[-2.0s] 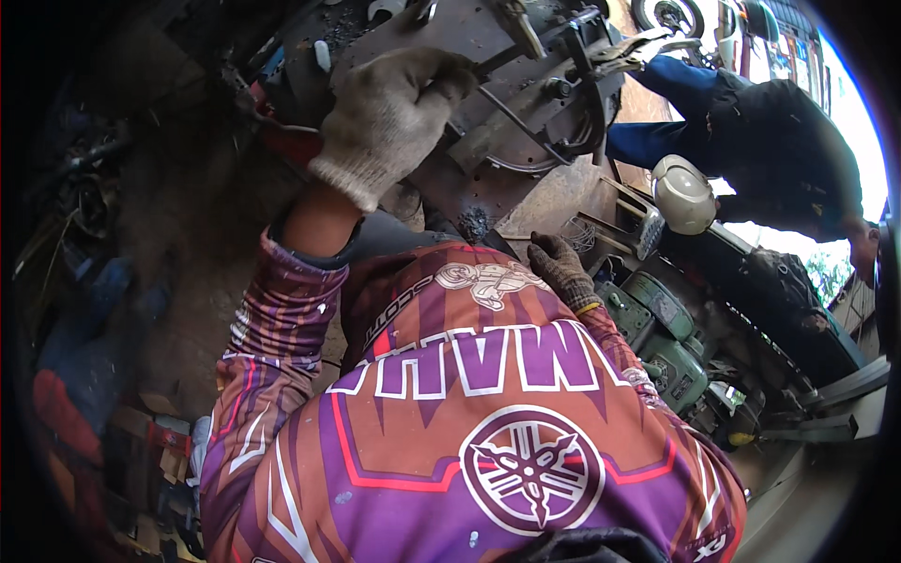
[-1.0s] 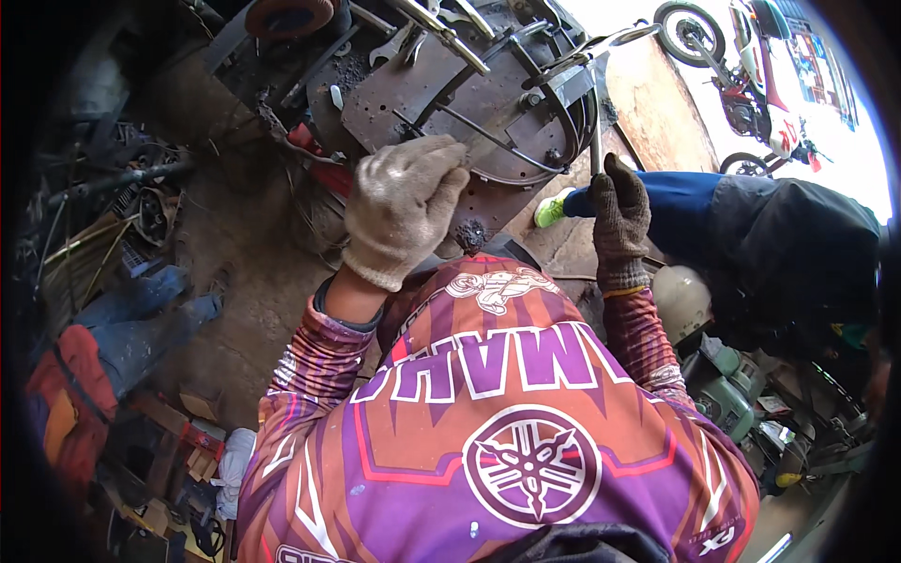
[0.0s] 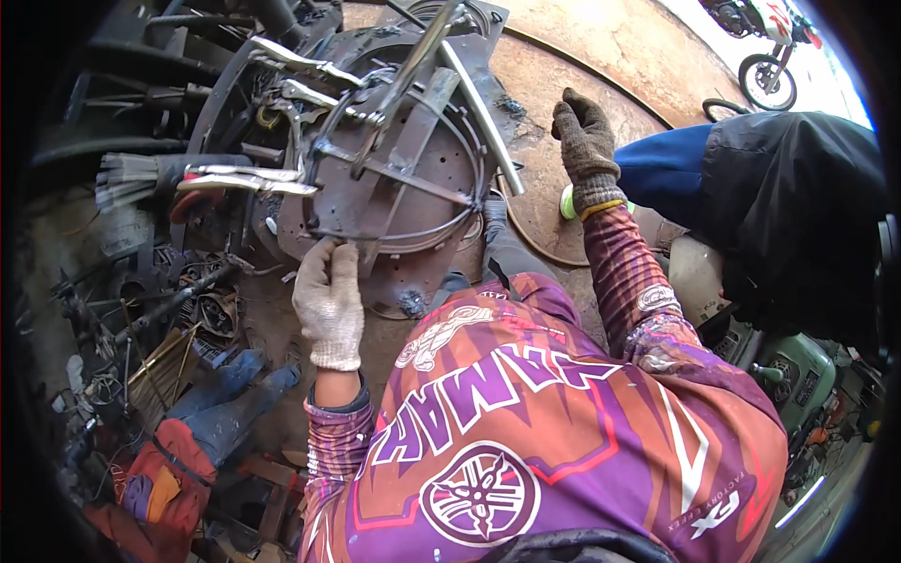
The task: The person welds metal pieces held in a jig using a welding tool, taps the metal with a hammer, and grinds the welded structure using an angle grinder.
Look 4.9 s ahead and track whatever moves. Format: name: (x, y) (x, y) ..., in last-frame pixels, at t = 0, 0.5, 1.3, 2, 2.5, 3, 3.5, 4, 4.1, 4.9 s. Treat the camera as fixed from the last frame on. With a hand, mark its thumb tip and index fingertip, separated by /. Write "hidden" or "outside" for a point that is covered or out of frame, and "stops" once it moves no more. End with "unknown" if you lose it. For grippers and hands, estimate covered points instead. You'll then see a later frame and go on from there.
metal hammer: hidden (418, 44) (418, 44) (453, 23) (476, 18) (283, 277) (260, 324) (260, 312) (279, 304) (272, 236)
left hand: (347, 249)/(340, 244) (289, 291)/(298, 289) (294, 300)/(306, 307) (290, 297)/(303, 300) (296, 280)/(313, 273) (320, 256)/(337, 246) (363, 264)/(366, 258) (356, 272)/(361, 261) (363, 262)/(367, 253) (328, 266)/(351, 259)
right hand: (557, 107)/(562, 97) (492, 104)/(497, 104) (433, 53)/(437, 61) (447, 21)/(454, 15) outside (352, 292)/(317, 220) (311, 320)/(276, 281) (325, 307)/(265, 274) (341, 295)/(283, 255) (367, 302)/(320, 238)

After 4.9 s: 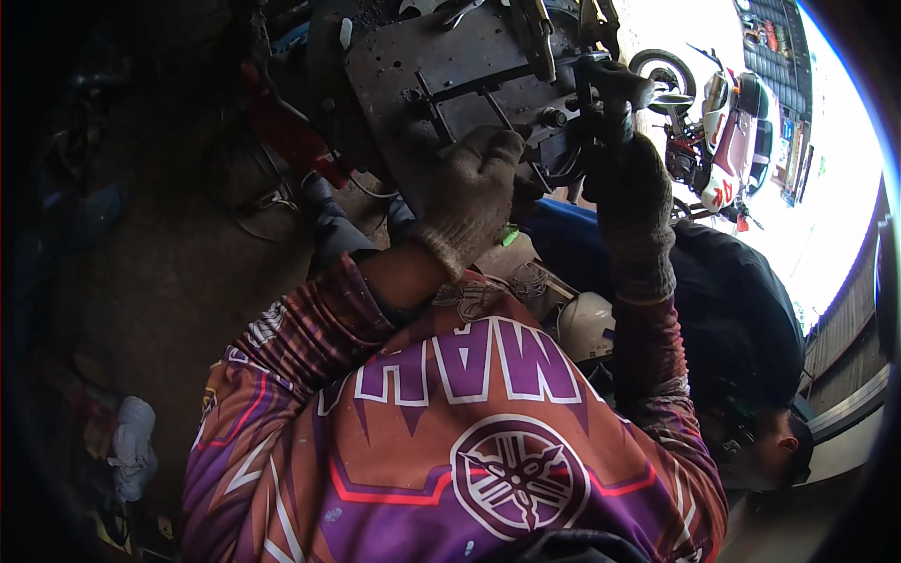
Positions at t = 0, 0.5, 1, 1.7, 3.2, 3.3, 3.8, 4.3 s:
metal hammer: (618, 124) (572, 136) (525, 171) (646, 166) (457, 209) (452, 207) (475, 219) (449, 198)
left hand: (513, 138)/(524, 146) (500, 120)/(503, 134) (473, 134)/(489, 133) (505, 135)/(510, 140) (473, 143)/(477, 115) (491, 149)/(506, 121) (502, 144)/(524, 140) (442, 169)/(475, 144)
right hand: (551, 196)/(575, 131) (547, 155)/(556, 120) (533, 202)/(541, 134) (609, 194)/(624, 175) (465, 216)/(471, 191) (461, 213)/(467, 185) (470, 220)/(482, 189) (460, 226)/(464, 193)

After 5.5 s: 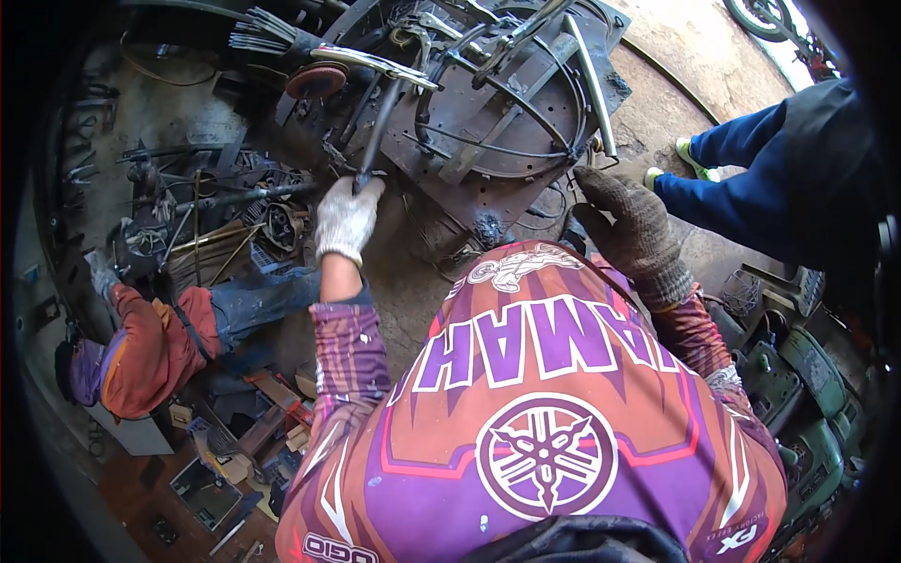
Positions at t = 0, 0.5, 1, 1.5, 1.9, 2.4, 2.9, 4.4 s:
metal hammer: (376, 141) (421, 68) (417, 66) (442, 50) stops
left hand: (376, 179)/(362, 190) (402, 108)/(387, 100) (394, 115)/(385, 102) (400, 197)/(396, 185) (419, 176)/(412, 165) (428, 121)/(432, 108) (443, 116)/(448, 111) (460, 112)/(458, 99)
right hand: (583, 208)/(581, 172) (596, 213)/(601, 182) (588, 203)/(590, 170) (604, 217)/(606, 193) (620, 237)/(629, 218) (627, 272)/(640, 259) (627, 282)/(638, 277) (630, 283)/(637, 281)

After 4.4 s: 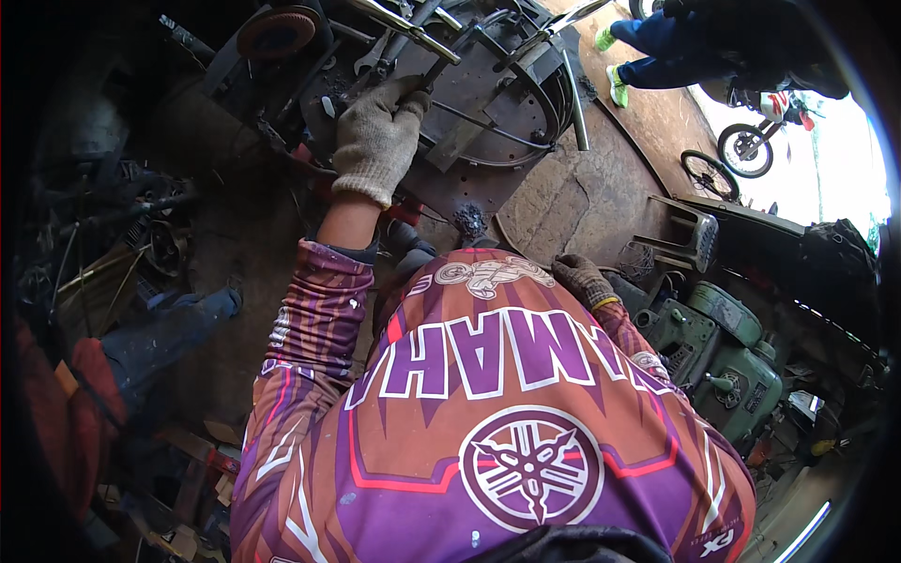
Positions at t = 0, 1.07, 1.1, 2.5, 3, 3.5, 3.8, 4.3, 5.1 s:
left hand: (420, 96)/(417, 82) (419, 92)/(416, 86) (417, 92)/(415, 86) (350, 107)/(350, 104) (365, 107)/(363, 104) (370, 107)/(370, 105) (364, 109)/(366, 106) (342, 111)/(346, 108) (305, 117)/(296, 123)
right hand: (554, 263)/(556, 261) (538, 254)/(540, 255) (537, 254)/(539, 256) (526, 219)/(527, 224) (527, 231)/(528, 237) (522, 233)/(523, 239) (524, 235)/(525, 242) (527, 236)/(528, 244) (534, 232)/(533, 240)

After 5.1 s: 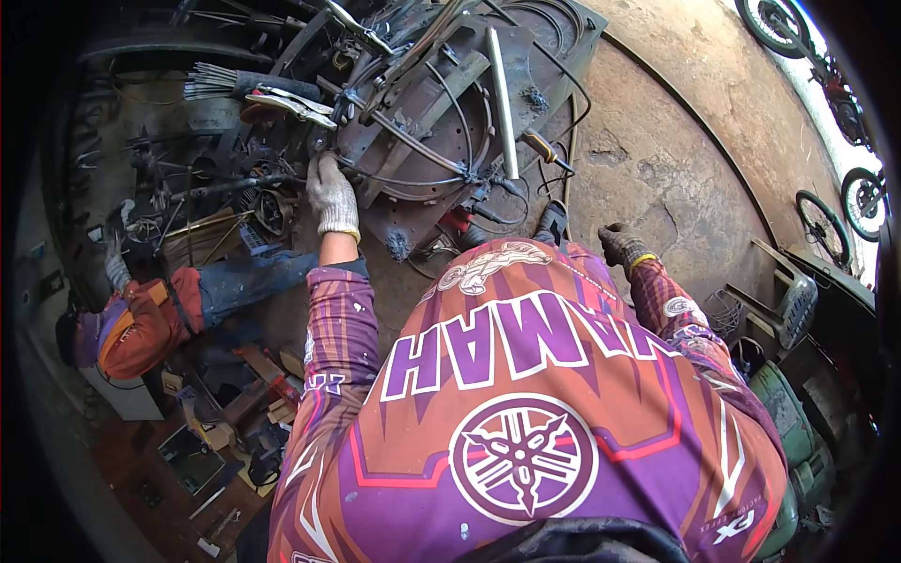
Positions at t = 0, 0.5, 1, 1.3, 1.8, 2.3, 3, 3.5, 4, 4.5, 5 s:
left hand: (326, 151)/(329, 149) (320, 157)/(324, 153) (320, 156)/(318, 154) (318, 158)/(322, 156) (320, 157)/(322, 154) (321, 156)/(321, 155) (319, 158)/(323, 156) (323, 158)/(325, 157) (331, 149)/(335, 151) (358, 143)/(360, 142) (380, 148)/(388, 132)
right hand: (597, 229)/(599, 236) (601, 235)/(602, 242) (599, 235)/(600, 242) (598, 236)/(599, 243) (595, 237)/(597, 244) (593, 233)/(596, 240) (596, 233)/(597, 241) (598, 234)/(600, 241) (601, 239)/(601, 246) (588, 251)/(592, 258) (596, 268)/(607, 269)

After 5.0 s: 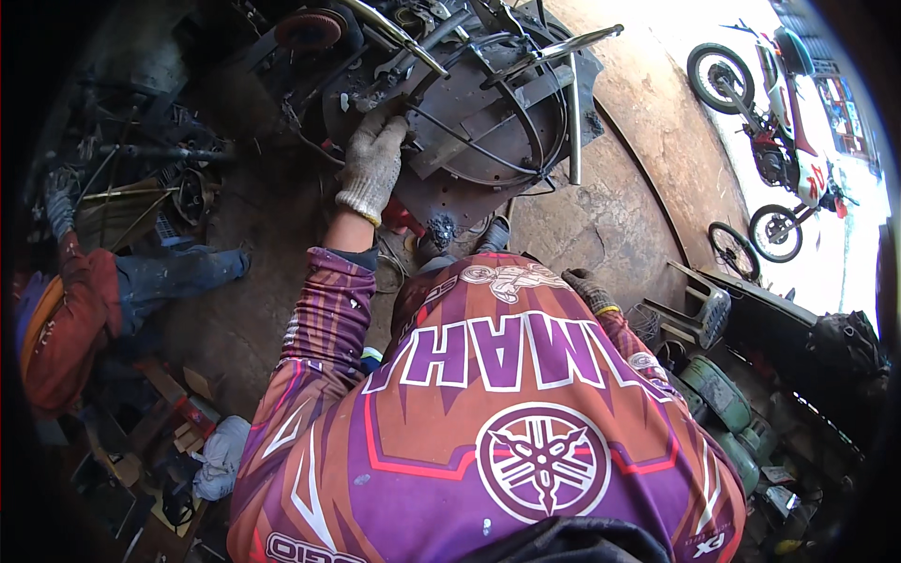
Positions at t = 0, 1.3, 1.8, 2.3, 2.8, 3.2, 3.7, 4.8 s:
left hand: (400, 116)/(405, 102) (361, 201)/(352, 190) (374, 283)/(360, 285) (442, 327)/(433, 323) (448, 312)/(439, 310) (451, 312)/(442, 312) (448, 306)/(440, 307) (442, 316)/(433, 320)
right hand: (560, 271)/(565, 273) (579, 207)/(578, 213) (563, 144)/(562, 152) (568, 94)/(564, 100) (556, 118)/(554, 125) (564, 151)/(564, 159) (571, 168)/(570, 177) (565, 189)/(568, 196)

